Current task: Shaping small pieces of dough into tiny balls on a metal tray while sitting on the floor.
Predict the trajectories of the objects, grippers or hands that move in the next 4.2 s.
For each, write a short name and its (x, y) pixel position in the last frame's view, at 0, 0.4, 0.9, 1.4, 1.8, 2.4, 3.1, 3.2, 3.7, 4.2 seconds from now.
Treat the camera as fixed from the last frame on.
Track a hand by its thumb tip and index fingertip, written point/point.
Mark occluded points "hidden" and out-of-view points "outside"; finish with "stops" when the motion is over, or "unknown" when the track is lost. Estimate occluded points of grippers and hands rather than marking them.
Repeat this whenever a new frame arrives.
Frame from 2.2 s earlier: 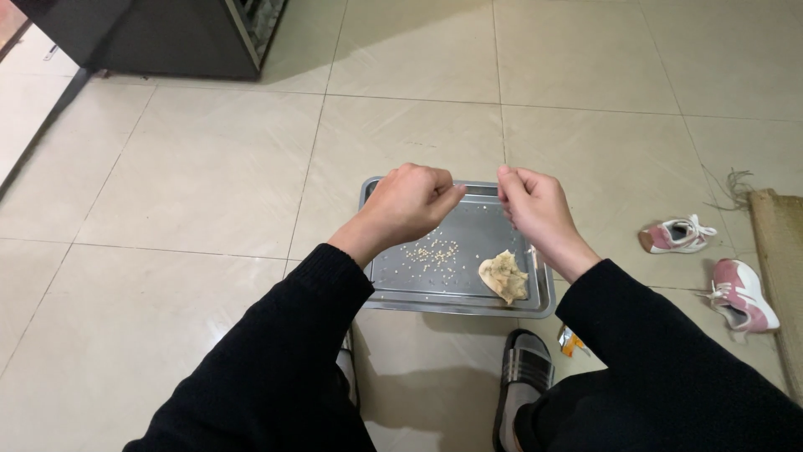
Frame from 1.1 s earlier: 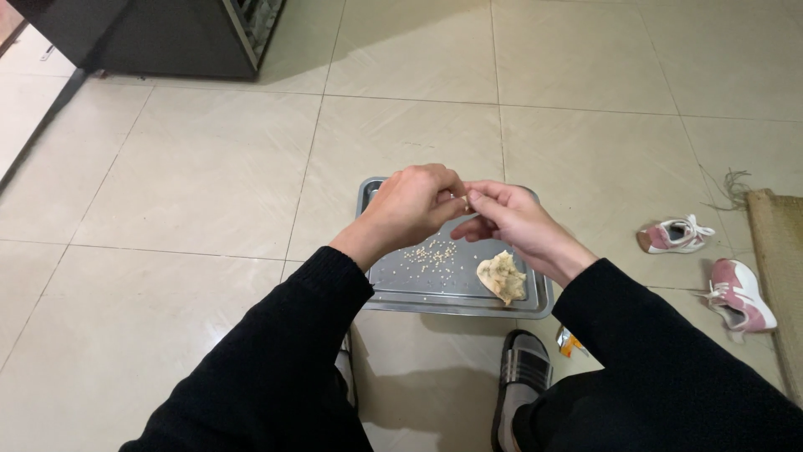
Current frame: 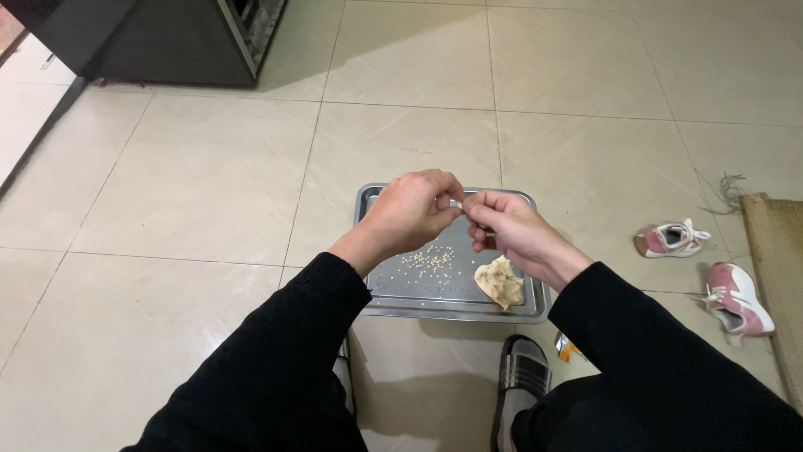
small piece of dough: (458, 205) (464, 206) (482, 225) (491, 220) (469, 207) (460, 203) (482, 198) (483, 196) (462, 201) (469, 202)
left hand: (449, 214)/(455, 204) (451, 215)/(454, 210) (452, 202)/(446, 204) (450, 192)/(436, 212) (434, 196)/(443, 187) (453, 213)/(450, 211) (445, 184)/(427, 210) (442, 185)/(433, 203) (452, 204)/(460, 195) (451, 193)/(451, 197)
right hand: (469, 213)/(462, 214) (469, 214)/(466, 219) (467, 205)/(470, 221) (480, 190)/(477, 211) (473, 201)/(474, 214) (462, 206)/(467, 219) (484, 184)/(484, 210) (483, 186)/(480, 205) (467, 206)/(468, 212) (469, 200)/(468, 213)

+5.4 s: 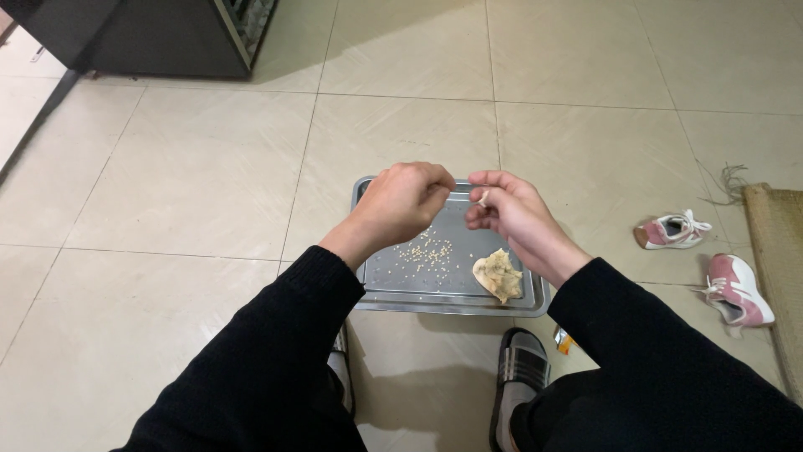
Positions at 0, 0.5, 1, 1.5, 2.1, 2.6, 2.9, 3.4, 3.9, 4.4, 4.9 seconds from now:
small piece of dough: (483, 198) (460, 201) (471, 197) (458, 195) (455, 196) (476, 190) (465, 188) (465, 190) (462, 193) (457, 196) (454, 197)
left hand: (439, 195)/(449, 191) (454, 209)/(453, 203) (447, 211)/(443, 218) (442, 196)/(449, 194) (443, 201)/(448, 199) (434, 182)/(425, 198) (435, 191)/(425, 205) (439, 181)/(419, 206) (432, 192)/(439, 182) (446, 204)/(447, 197) (448, 206)/(443, 204)
right hand: (484, 196)/(472, 178) (466, 188)/(452, 192) (476, 191)/(463, 187) (463, 187)/(451, 208) (460, 200)/(458, 210) (476, 179)/(478, 205) (464, 184)/(463, 203) (464, 180)/(469, 202) (465, 190)/(464, 203) (460, 190)/(462, 209) (454, 195)/(460, 211)

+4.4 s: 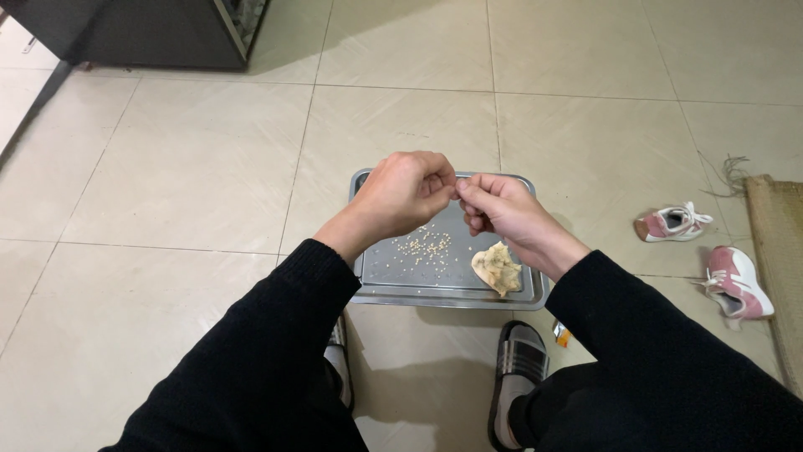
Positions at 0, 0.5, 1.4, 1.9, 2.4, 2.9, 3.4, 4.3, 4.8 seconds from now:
left hand: (445, 197)/(446, 191) (448, 199)/(443, 198) (435, 182)/(430, 185) (419, 166)/(427, 159) (443, 198)/(448, 191) (447, 200)/(442, 198) (435, 181)/(433, 187) (421, 172)/(427, 168) (442, 193)/(441, 197)

